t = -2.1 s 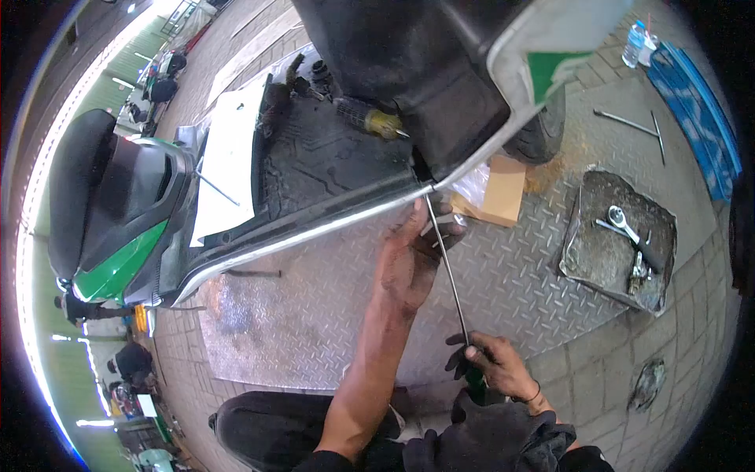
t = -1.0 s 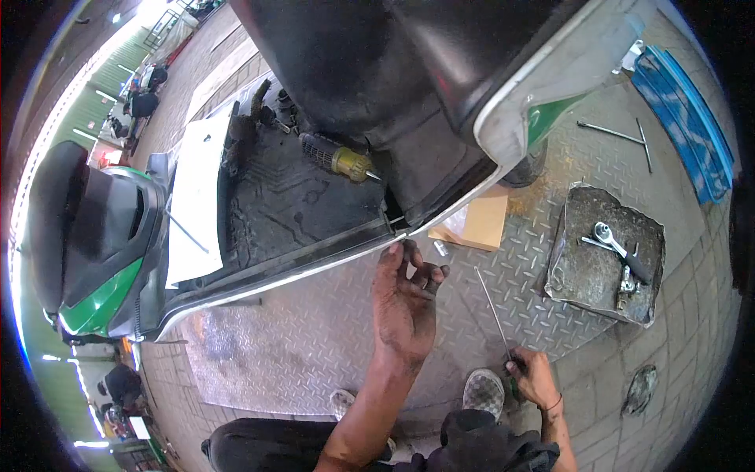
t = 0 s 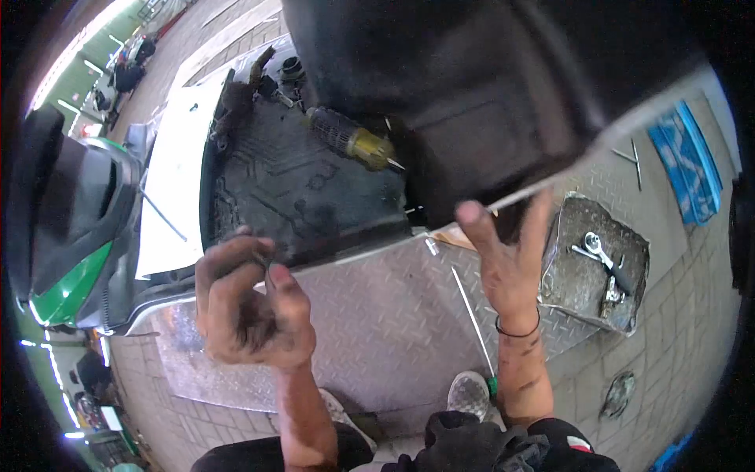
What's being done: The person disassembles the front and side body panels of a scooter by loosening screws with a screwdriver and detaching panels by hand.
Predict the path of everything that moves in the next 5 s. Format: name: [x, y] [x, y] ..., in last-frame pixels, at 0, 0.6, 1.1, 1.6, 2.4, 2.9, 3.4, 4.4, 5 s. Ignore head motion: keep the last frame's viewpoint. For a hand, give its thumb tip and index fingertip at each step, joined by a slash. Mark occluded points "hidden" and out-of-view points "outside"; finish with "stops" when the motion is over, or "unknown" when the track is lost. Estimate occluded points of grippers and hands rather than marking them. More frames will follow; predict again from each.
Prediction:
small dark screw: [264, 262] [288, 229] [288, 229] [288, 225] hidden hidden hidden hidden hidden
left hand: [276, 266]/[268, 272] [304, 226]/[289, 236] [300, 230]/[288, 231] [300, 225]/[286, 226] unknown
right hand: [452, 208]/[529, 149] [476, 230]/[515, 187] [485, 256]/[531, 203] [490, 250]/[530, 211] unknown

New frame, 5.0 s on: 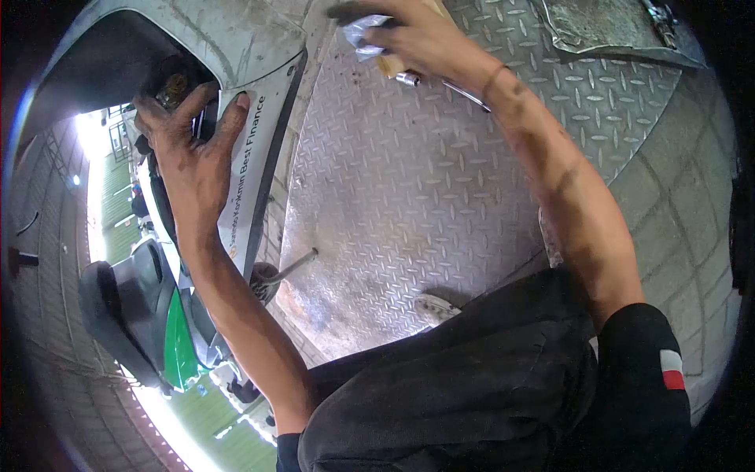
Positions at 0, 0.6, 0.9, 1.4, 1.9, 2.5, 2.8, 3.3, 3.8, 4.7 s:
long green-handled screwdriver: [474, 99] [474, 99] [474, 99] [474, 99] [540, 113] [532, 124] [541, 148] [638, 61] outside outside
left hand: [245, 106]/[210, 91] [247, 109]/[209, 101] [238, 127]/[210, 105] [243, 95]/[214, 99] [249, 146]/[227, 105] [518, 162]/[515, 142] [447, 108]/[438, 107] [387, 114]/[382, 112] [419, 85]/[418, 83] [366, 6]/[373, 11]
right hand: [362, 41]/[331, 11] [399, 104]/[391, 92] [240, 97]/[249, 109] [294, 76]/[303, 82] [533, 125]/[529, 131] [548, 158]/[547, 154] [597, 222]/[606, 185] unknown

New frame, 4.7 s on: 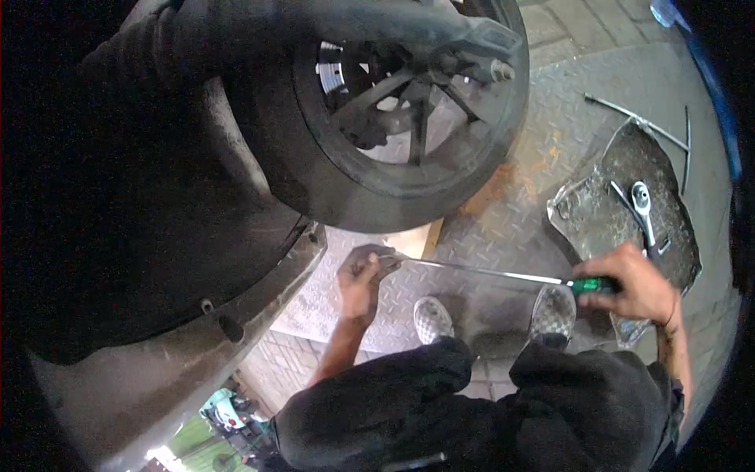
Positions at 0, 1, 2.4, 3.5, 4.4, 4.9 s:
long green-handled screwdriver: [513, 275] [452, 287] [452, 287] [452, 287] [505, 283] [493, 260]
small dark screw: [388, 256] hidden hidden hidden hidden [354, 251]
left hand: [372, 256]/[378, 248] [141, 352]/[139, 348] [122, 375]/[120, 370] [142, 393]/[139, 388] [354, 290]/[355, 285] [346, 253]/[347, 236]
right hand: [588, 303]/[578, 280] [278, 336]/[255, 292] [239, 384]/[179, 328] [281, 329]/[247, 258] [570, 295]/[559, 276] [565, 288]/[561, 253]

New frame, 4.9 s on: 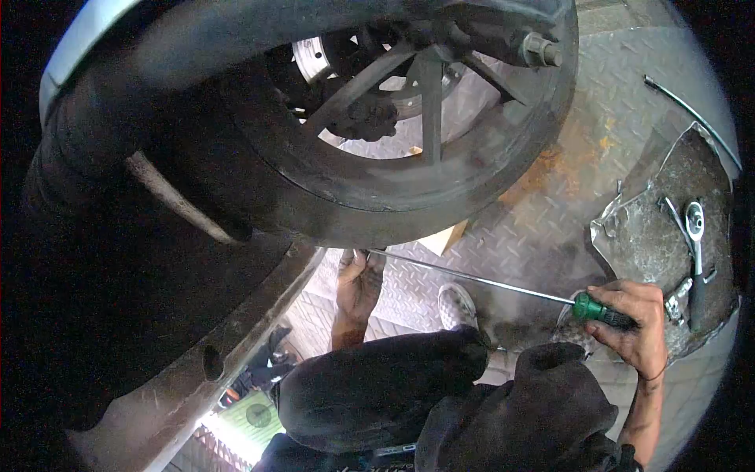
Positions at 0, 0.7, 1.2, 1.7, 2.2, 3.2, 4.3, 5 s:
long green-handled screwdriver: [513, 288] [500, 288] [492, 280] [477, 292] [475, 292] [473, 294] [471, 313] [472, 314]
small dark screw: [366, 250] [336, 238] [328, 236] [328, 234] [323, 232] [326, 233] [322, 232] [292, 290]
left hand: [356, 253]/[358, 233] [335, 242]/[340, 230] [329, 245]/[329, 229] [327, 244]/[328, 220] [323, 244]/[324, 220] [326, 245]/[323, 230] [320, 241]/[323, 221] [323, 249]/[313, 240]
right hand: [589, 329]/[594, 291] [591, 341]/[600, 298] [597, 325]/[599, 287] [572, 335]/[576, 299] [556, 330]/[572, 297] [571, 351]/[605, 314] [558, 377]/[639, 284] [563, 405]/[633, 298]

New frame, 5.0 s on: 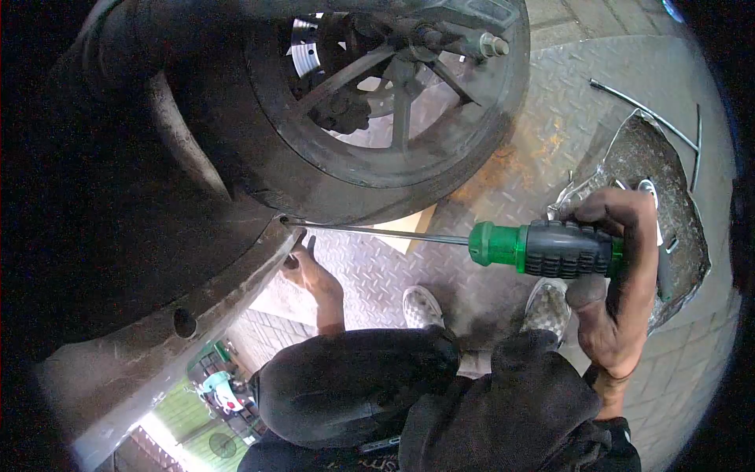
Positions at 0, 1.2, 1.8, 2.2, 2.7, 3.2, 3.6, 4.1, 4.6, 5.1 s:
long green-handled screwdriver: [454, 240] [460, 240] [453, 240] [452, 246] [446, 247] [449, 255] [451, 240] [424, 242] [473, 253] [693, 249]
left hand: [292, 244]/[281, 238] [288, 247]/[277, 242] [292, 244]/[281, 239] [291, 244]/[281, 239] [291, 244]/[282, 238] [291, 244]/[281, 239] [293, 246]/[282, 239] [281, 257]/[253, 273] [287, 261]/[262, 266] [437, 262]/[433, 259]
right hand: [563, 291]/[592, 210] [567, 279]/[604, 201] [565, 278]/[608, 198] [558, 279]/[593, 192] [575, 264]/[606, 188] [551, 288]/[574, 208] [543, 261]/[543, 220] [523, 278]/[506, 234] [574, 294]/[574, 243] [646, 306]/[653, 302]

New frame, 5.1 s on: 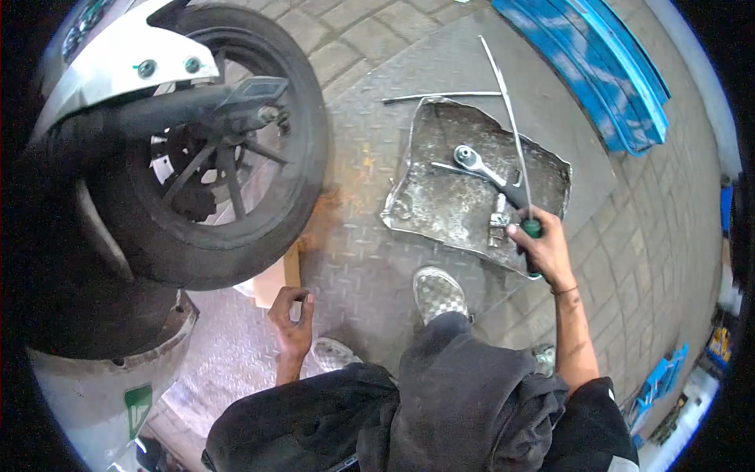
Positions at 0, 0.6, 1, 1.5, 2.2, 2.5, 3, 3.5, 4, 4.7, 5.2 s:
long green-handled screwdriver: [520, 159] [399, 130] [451, 156] [587, 275] [357, 165] [371, 125] [348, 257] [341, 245] [324, 274] [287, 212] [264, 202]
small silver screw: hidden hidden hidden hidden hidden [375, 265] [180, 286] [183, 283] [149, 325] [125, 355] [129, 353]
left hand: [307, 298]/[303, 297] [296, 307]/[292, 307] [314, 294]/[308, 291] [324, 273]/[321, 268] [367, 303]/[356, 270] [374, 281]/[367, 256] [171, 289]/[177, 272] [172, 291]/[177, 275] [146, 340]/[147, 313] [132, 368]/[116, 350] [139, 365]/[110, 339]
right hand: [507, 229]/[514, 223] [442, 174]/[440, 160] [472, 229]/[475, 215] [556, 338]/[563, 330] [399, 272]/[413, 270] [376, 261]/[380, 262] [447, 246]/[413, 220] [448, 213]/[414, 198] [485, 255]/[418, 203] [472, 112]/[461, 58] [458, 85]/[436, 27]

